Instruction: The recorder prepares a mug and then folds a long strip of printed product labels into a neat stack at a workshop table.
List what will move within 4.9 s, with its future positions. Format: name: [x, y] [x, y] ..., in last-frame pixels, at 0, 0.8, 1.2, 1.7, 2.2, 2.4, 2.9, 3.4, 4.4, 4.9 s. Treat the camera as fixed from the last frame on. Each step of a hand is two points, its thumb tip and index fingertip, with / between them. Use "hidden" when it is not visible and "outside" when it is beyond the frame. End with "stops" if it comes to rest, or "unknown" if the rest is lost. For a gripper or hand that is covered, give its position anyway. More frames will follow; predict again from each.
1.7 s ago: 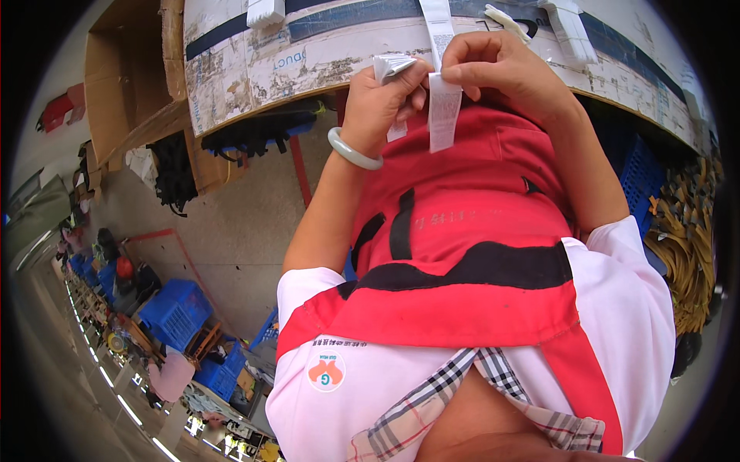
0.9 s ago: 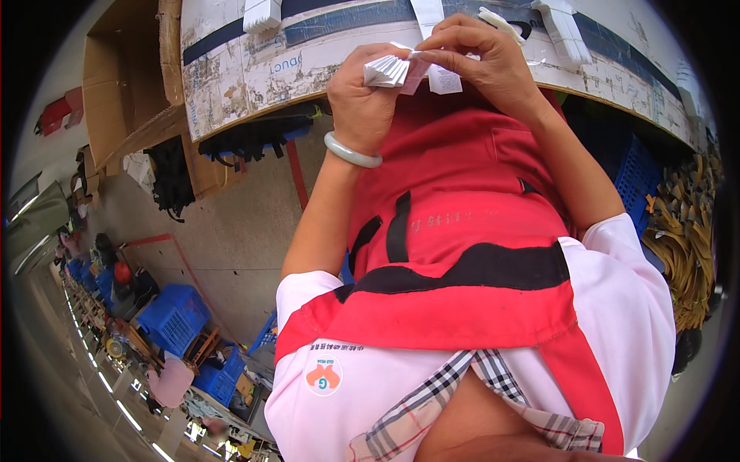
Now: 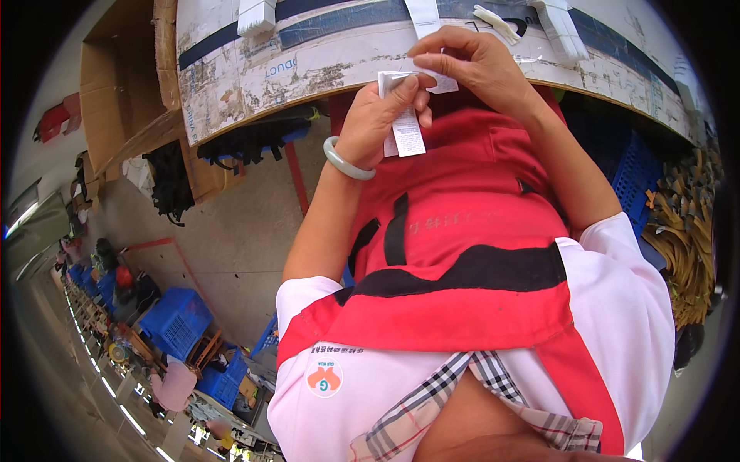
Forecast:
stack of folded white labels: [395, 92] [383, 74] [383, 81] [384, 76] [381, 72] [382, 74] [400, 103] [407, 118] [424, 125] [424, 125]
white printed label: [424, 21] [416, 86] [425, 132] hidden hidden hidden hidden hidden hidden hidden
white printed label: hidden hidden [427, 27] [432, 44] [417, 87] [416, 85] [408, 132] hidden hidden hidden
left hand: [409, 75]/[432, 86] [399, 75]/[405, 65] [400, 67]/[420, 80] [409, 73]/[420, 74] [408, 71]/[402, 54] [409, 72]/[405, 59] [415, 86]/[432, 98] [429, 122]/[434, 125] [448, 132]/[455, 144] [448, 133]/[452, 143]
right hand: [425, 61]/[417, 56] [430, 66]/[423, 60] [428, 92]/[424, 92] [429, 25]/[431, 20] [428, 56]/[422, 50] [425, 62]/[421, 58] [420, 83]/[418, 85] [421, 139]/[407, 100] [435, 127]/[436, 119] [437, 129]/[432, 119]

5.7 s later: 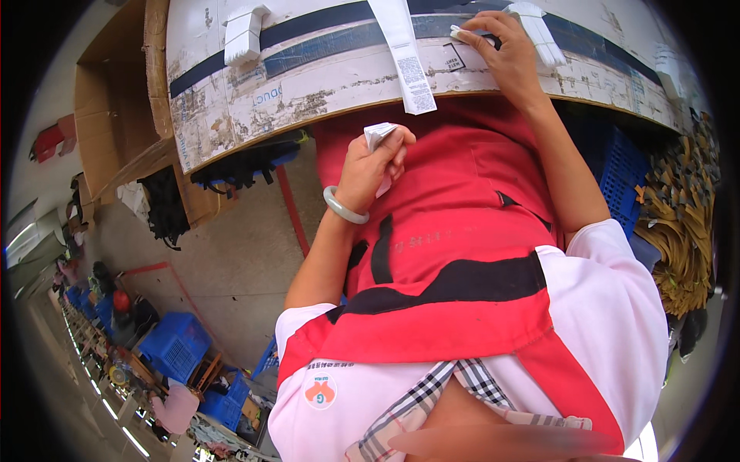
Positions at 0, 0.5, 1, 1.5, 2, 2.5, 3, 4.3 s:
stack of folded white labels: [379, 136] [367, 105] [358, 104] [357, 106] [367, 105] [360, 105] [361, 115] [366, 109]
white printed label: [405, 54] [402, 80] [391, 102] [409, 133] hidden hidden hidden hidden
white printed label: hidden hidden hidden [401, 52] [410, 62] [391, 107] [399, 154] hidden
white printed label: hidden hidden hidden hidden hidden hidden [401, 56] [407, 81]
left hand: [399, 132]/[411, 141] [387, 92]/[380, 75] [386, 101]/[381, 88] [384, 95]/[395, 109] [392, 104]/[400, 105] [379, 104]/[382, 92] [376, 98]/[398, 111] [390, 99]/[380, 86]
right hand: [467, 35]/[466, 24] [406, 65]/[401, 58] [405, 91]/[400, 83] [412, 106]/[413, 108] [407, 48]/[404, 38] [407, 89]/[400, 77] [409, 127]/[409, 129] [419, 73]/[414, 61]

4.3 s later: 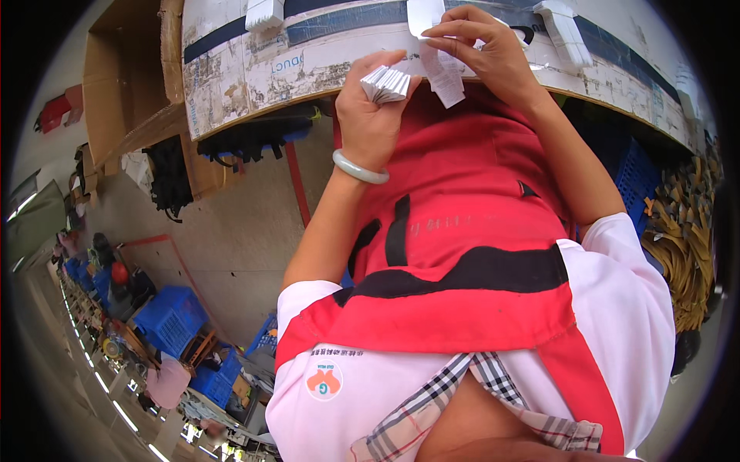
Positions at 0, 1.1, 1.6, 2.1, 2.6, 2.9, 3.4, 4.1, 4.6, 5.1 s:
stack of folded white labels: [386, 84] [382, 88] [389, 95] [377, 75] [376, 83] [379, 88] [392, 96] [379, 78] [381, 91] [395, 114]
white printed label: [434, 58] [431, 116] hidden hidden hidden hidden hidden hidden hidden hidden
white printed label: hidden [429, 38] [431, 47] [409, 75] [412, 87] [415, 90] [402, 127] hidden hidden hidden
white printed label: hidden hidden hidden hidden hidden hidden [423, 22] [417, 76] [418, 92] [422, 123]
left hand: [412, 77]/[402, 63] [408, 84]/[414, 85] [412, 89]/[428, 92] [395, 74]/[397, 60] [392, 87]/[399, 70] [405, 82]/[403, 69] [407, 83]/[427, 90] [391, 76]/[398, 60] [396, 89]/[400, 72] [384, 71]/[426, 89]
right hand: [445, 51]/[440, 39] [437, 88]/[433, 88] [431, 30]/[430, 22] [426, 62]/[416, 51] [423, 74]/[418, 68] [423, 73]/[422, 69] [418, 71]/[413, 67] [427, 65]/[417, 56] [425, 78]/[419, 74] [414, 84]/[412, 87]

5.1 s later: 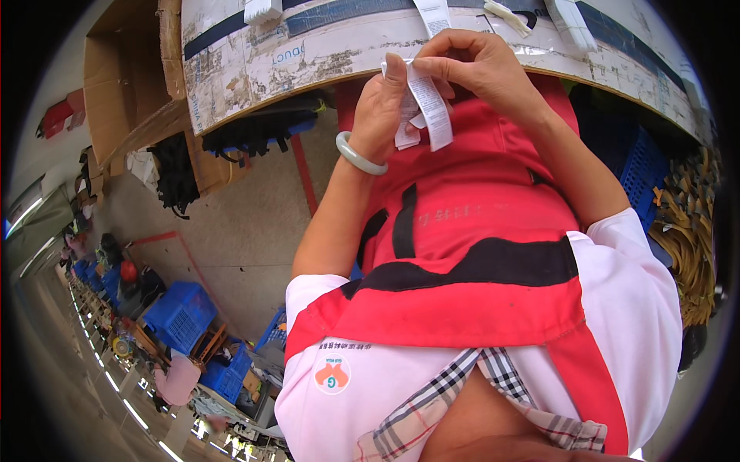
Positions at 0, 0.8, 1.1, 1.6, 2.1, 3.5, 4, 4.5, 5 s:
stack of folded white labels: [404, 98] [401, 88] [411, 92] [406, 100] [411, 91] [383, 66] [385, 68] [388, 71] [404, 90]
white printed label: [434, 16] [434, 16] [434, 16] [434, 16] [434, 16] [423, 39] [424, 63] [428, 82] [423, 104]
left hand: [391, 55]/[434, 73] [421, 80]/[432, 89] [431, 95]/[438, 101] [423, 88]/[436, 94] [433, 95]/[441, 99] [402, 55]/[400, 35] [405, 71]/[407, 53] [413, 72]/[414, 57] [403, 58]/[442, 79]
right hand: [422, 67]/[420, 70] [419, 103]/[401, 57] [426, 102]/[411, 71] [428, 92]/[410, 56] [422, 104]/[407, 66] [437, 34]/[431, 25] [438, 53]/[432, 43] [433, 63]/[427, 52] [422, 64]/[423, 71]

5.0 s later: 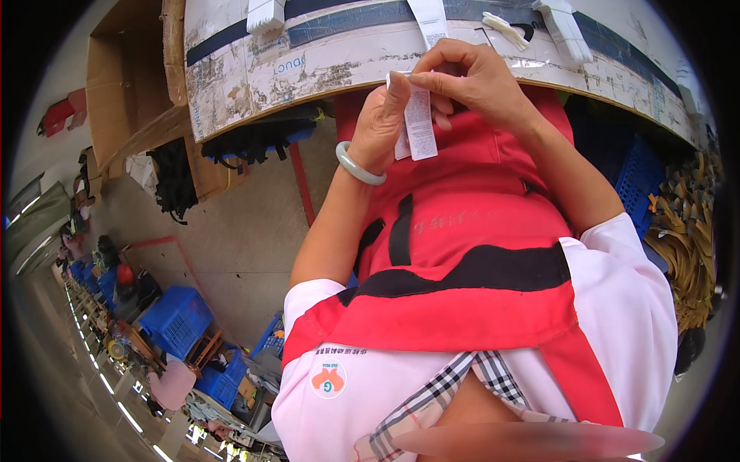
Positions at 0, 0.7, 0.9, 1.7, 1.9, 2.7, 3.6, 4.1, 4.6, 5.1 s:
stack of folded white labels: [401, 104] [388, 73] [388, 80] [401, 98] [392, 93] [388, 84] [400, 67] [401, 77] [393, 65] [389, 73]
white printed label: [429, 20] [421, 67] [421, 83] [412, 132] hidden hidden hidden hidden hidden hidden
white printed label: hidden hidden hidden [430, 27] [430, 27] [439, 38] [444, 26] [444, 41] [427, 82] [423, 87]
left hand: [402, 73]/[439, 93] [405, 70]/[408, 56] [407, 80]/[410, 64] [422, 90]/[431, 98] [412, 84]/[425, 91] [411, 79]/[419, 85] [407, 66]/[418, 55] [424, 83]/[423, 72] [404, 75]/[410, 55] [412, 72]/[412, 59]
right hand: [420, 78]/[421, 85] [434, 59]/[426, 49] [434, 69]/[428, 57] [427, 82]/[421, 81] [431, 71]/[422, 61] [435, 6]/outside [453, 11]/outside [442, 22]/[441, 14] [445, 51]/[435, 40] [438, 64]/[432, 57]

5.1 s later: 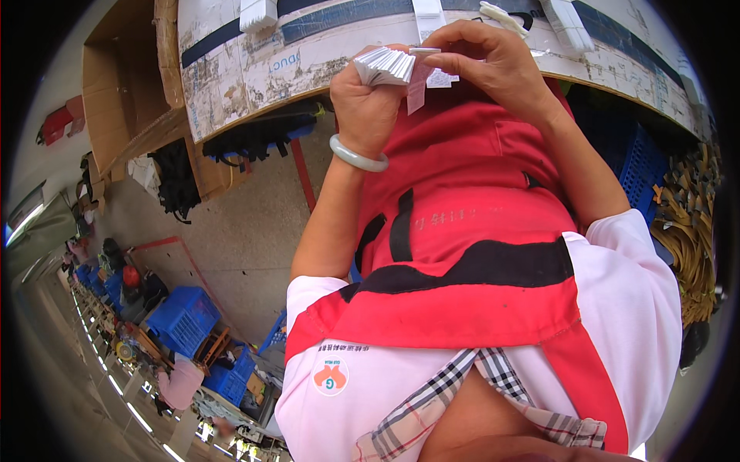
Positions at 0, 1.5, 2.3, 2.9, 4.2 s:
stack of folded white labels: [385, 67] [399, 86] [403, 83] [384, 75] [396, 85]
white printed label: hidden [433, 30] [436, 37] [417, 89] hidden
left hand: [408, 65]/[408, 52] [415, 72]/[427, 85] [431, 85]/[440, 92] [397, 80]/[403, 63] [417, 68]/[429, 79]
right hand: [435, 56]/[428, 49] [417, 114]/[399, 64] [439, 20]/[437, 11] [428, 62]/[423, 51] [417, 102]/[399, 60]

